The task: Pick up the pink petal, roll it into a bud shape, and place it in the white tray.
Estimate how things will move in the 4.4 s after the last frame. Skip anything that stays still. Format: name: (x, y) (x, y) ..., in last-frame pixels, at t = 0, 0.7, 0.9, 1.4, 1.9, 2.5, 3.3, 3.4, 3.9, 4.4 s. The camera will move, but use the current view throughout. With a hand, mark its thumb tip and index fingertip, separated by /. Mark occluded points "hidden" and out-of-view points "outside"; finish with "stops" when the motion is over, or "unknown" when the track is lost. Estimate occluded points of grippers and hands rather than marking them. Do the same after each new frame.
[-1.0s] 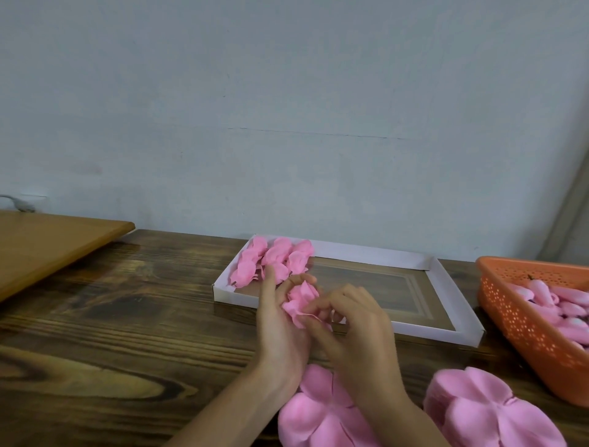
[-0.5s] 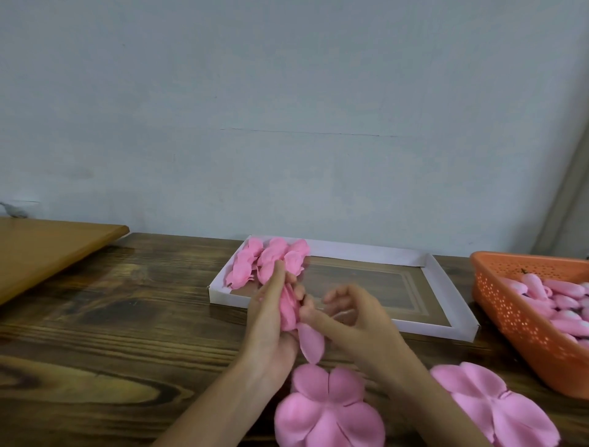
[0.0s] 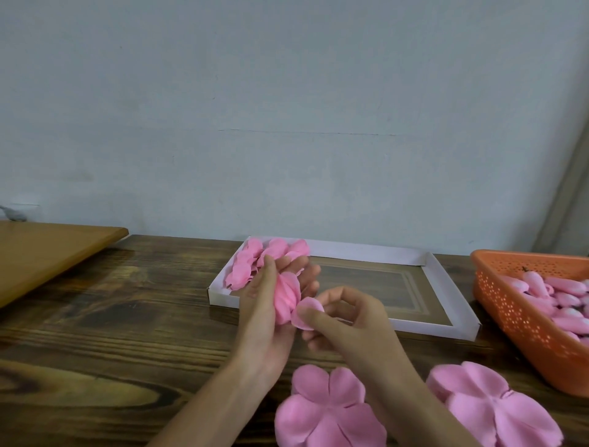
pink foam flower bud: (290, 300) (292, 295) (296, 300) (296, 296) (292, 293) (291, 298) (299, 306) (299, 307) (302, 325) (309, 318)
left hand: (272, 250)/(297, 253) (279, 256)/(300, 264) (288, 257)/(305, 269) (292, 256)/(302, 270) (325, 271)/(317, 275) (321, 277)/(304, 267) (339, 312)/(325, 282) (337, 312)/(326, 283) (329, 311)/(327, 291) (320, 291)/(339, 286)
right hand: (297, 310)/(307, 312) (285, 322)/(302, 295) (296, 315)/(299, 297) (295, 306)/(308, 305) (304, 305)/(307, 303) (285, 328)/(295, 310) (293, 351)/(292, 293) (293, 350)/(292, 295) (291, 345)/(292, 310) (309, 324)/(318, 298)

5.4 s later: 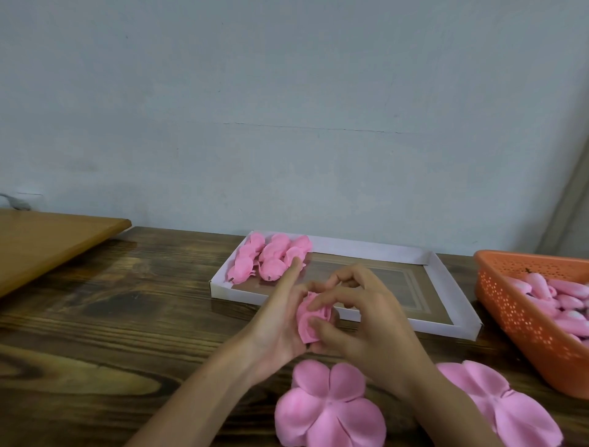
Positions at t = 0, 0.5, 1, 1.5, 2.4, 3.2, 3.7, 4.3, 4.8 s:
pink foam flower bud: (313, 318) (312, 315) (311, 305) (292, 293) (289, 290) (284, 290) (278, 285) (289, 294) (291, 296)
left hand: (302, 255)/(336, 284) (325, 270)/(337, 285) (334, 335)/(336, 287) (330, 282)/(315, 296) (324, 267)/(329, 279) (318, 265)/(310, 295) (313, 264)/(299, 297) (326, 291)/(314, 273) (318, 296)/(306, 252)
right hand: (311, 324)/(308, 313) (316, 301)/(318, 302) (316, 310)/(314, 288) (321, 288)/(334, 276) (294, 306)/(288, 287) (287, 316)/(284, 300) (287, 318)/(288, 308) (329, 320)/(284, 291) (298, 301)/(288, 287)

